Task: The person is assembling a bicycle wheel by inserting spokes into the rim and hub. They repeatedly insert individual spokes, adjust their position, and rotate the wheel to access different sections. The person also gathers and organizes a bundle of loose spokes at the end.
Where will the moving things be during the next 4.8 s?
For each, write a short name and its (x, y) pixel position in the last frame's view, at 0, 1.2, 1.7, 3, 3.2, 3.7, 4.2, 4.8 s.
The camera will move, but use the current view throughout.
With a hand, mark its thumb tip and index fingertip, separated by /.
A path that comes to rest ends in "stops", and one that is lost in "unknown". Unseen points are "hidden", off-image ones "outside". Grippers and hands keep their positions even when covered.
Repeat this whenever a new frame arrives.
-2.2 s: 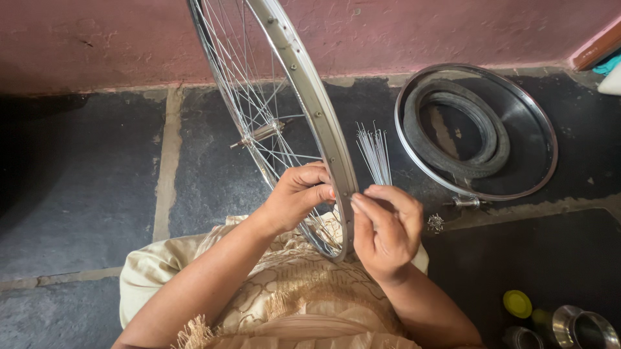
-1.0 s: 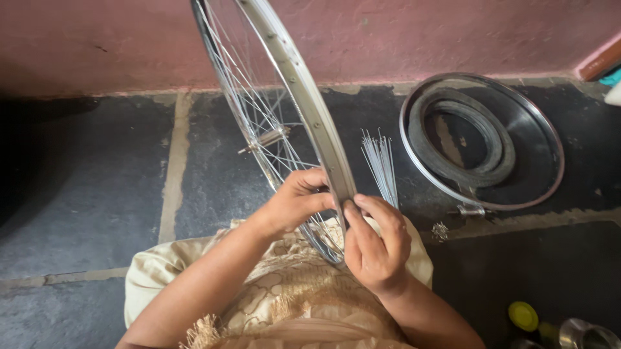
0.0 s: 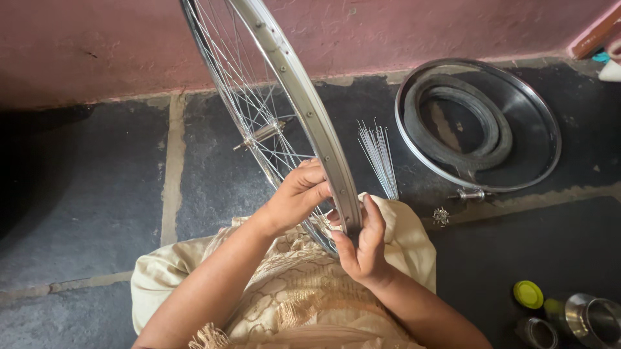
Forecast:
spoked bicycle wheel: (272, 128) (277, 130) (273, 131) (173, 195) (174, 193) (128, 203) (58, 245) (53, 246)
left hand: (338, 190)/(346, 195) (334, 197)/(347, 181) (328, 194)/(340, 186) (109, 269)/(101, 261) (113, 264)/(103, 259) (90, 281)/(88, 280) (104, 295)/(110, 294) (87, 291)/(105, 292)
right hand: (336, 234)/(367, 198) (327, 241)/(345, 202) (322, 247)/(344, 206) (389, 227)/(396, 206) (389, 228)/(398, 207) (390, 226)/(398, 206) stops

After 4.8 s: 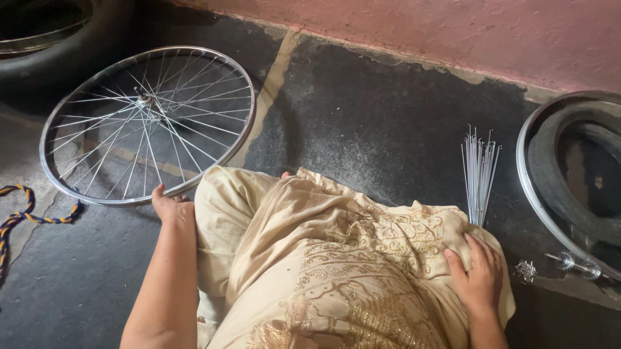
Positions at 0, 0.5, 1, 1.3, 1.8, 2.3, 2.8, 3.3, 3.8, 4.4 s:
spoked bicycle wheel: (149, 122) (149, 122) (192, 114) stops
metal wheel hub: (578, 267) (578, 267) (578, 267) (560, 263) (560, 263) (409, 164) (305, 173) (307, 179) (330, 175) (336, 173)
bundle of loose spokes: (479, 179) (479, 179) (479, 179) (479, 179) (479, 179) (479, 179) (463, 182) stops
left hand: (155, 177)/(166, 185) (143, 176)/(159, 172) (167, 166)/(134, 153) (181, 175)/(153, 151) (192, 163)/(185, 149) (304, 161)/(323, 168) (294, 161)/(293, 161) (298, 183)/(290, 172) (322, 192)/(312, 174) (318, 187)/(310, 172)
right hand: (448, 251)/(466, 235) (437, 253)/(455, 236) (464, 243)/(488, 239) (520, 248)/(566, 258) (510, 254)/(539, 252) (376, 191)/(379, 173) (462, 200)/(487, 198) (448, 208)/(475, 202) (459, 213)/(477, 208) (461, 216)/(476, 207)

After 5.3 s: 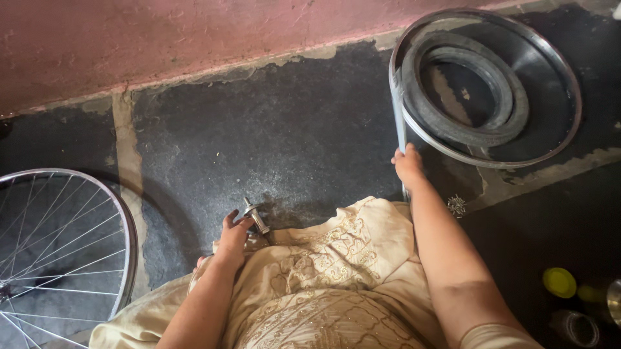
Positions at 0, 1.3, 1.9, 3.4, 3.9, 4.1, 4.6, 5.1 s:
bundle of loose spokes: (400, 131) (301, 157) (289, 216) (277, 227) (276, 229) (284, 240) (273, 231) (234, 232)
left hand: (253, 217)/(238, 206) (262, 199)/(245, 192) (276, 206)/(309, 201) (270, 277)/(270, 266) (268, 280)/(268, 272) (273, 284)/(269, 250) (269, 281)/(266, 280) (242, 255)/(250, 258)
right hand: (395, 144)/(396, 145) (290, 165)/(286, 167) (281, 257)/(266, 256) (341, 201)/(336, 196) (347, 203)/(341, 184) (339, 202)/(341, 196) (354, 208)/(347, 194) (547, 282)/(551, 275)

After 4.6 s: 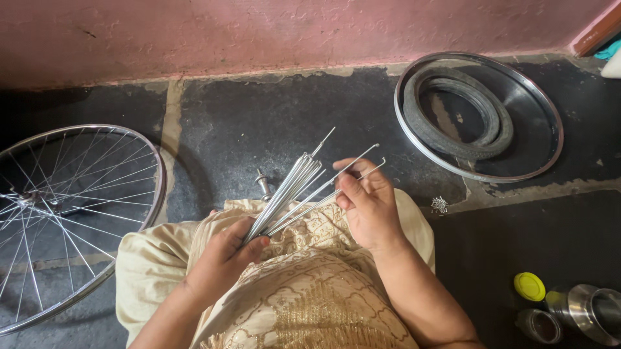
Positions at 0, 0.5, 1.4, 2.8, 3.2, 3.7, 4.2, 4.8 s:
bundle of loose spokes: (277, 205) (243, 198) (257, 207) (272, 219) (270, 214) (249, 211) (260, 209) (269, 213)
left hand: (266, 243)/(263, 244) (247, 216)/(253, 223) (227, 187)/(272, 199) (260, 241)/(260, 225) (261, 247)/(255, 230) (233, 198)/(258, 219) (255, 234)/(266, 219) (256, 249)/(266, 228)
right hand: (345, 179)/(342, 169) (485, 230)/(489, 225) (265, 287)/(260, 283) (329, 185)/(326, 182) (445, 146)/(447, 148) (262, 334)/(270, 320) (315, 197)/(322, 177) (396, 154)/(394, 156)

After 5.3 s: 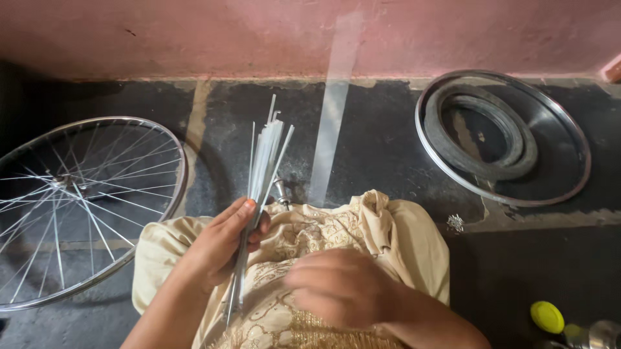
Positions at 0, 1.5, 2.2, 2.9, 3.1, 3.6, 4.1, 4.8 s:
bundle of loose spokes: (254, 208) (298, 228) (264, 207) (275, 191) (286, 206) (296, 219) (279, 212) (277, 211)
left hand: (248, 202)/(264, 211) (287, 259)/(290, 241) (265, 216)/(272, 220) (275, 217)/(275, 209) (271, 233)/(269, 218) (281, 243)/(285, 218) (266, 238)/(265, 228) (281, 223)/(287, 211)
right hand: (302, 299)/(304, 293) (362, 180)/(360, 176) (499, 275)/(524, 262) (287, 258)/(284, 249) (346, 192)/(352, 180) (353, 187)/(357, 183) (587, 185)/(585, 187) (260, 302)/(254, 299)

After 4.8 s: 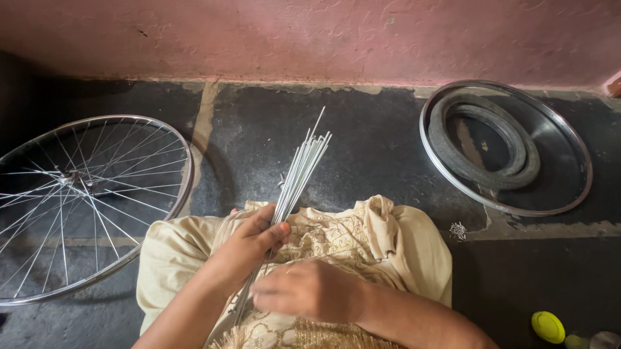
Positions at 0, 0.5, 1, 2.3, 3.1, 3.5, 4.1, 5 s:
bundle of loose spokes: (281, 213) (291, 216) (300, 226) (294, 216) (290, 220) (298, 228) (289, 233) (299, 220)
left hand: (284, 225)/(291, 213) (263, 229)/(286, 194) (285, 248)/(285, 221) (279, 247)/(285, 238) (274, 248)/(281, 242) (276, 247)/(283, 259) (265, 257)/(267, 267) (289, 206)/(307, 231)
right hand: (263, 304)/(257, 300) (311, 211)/(309, 192) (307, 222)/(293, 224) (357, 188)/(362, 183) (384, 184)/(395, 170) (420, 165)/(422, 162) (441, 162)/(439, 160) (268, 324)/(267, 322)

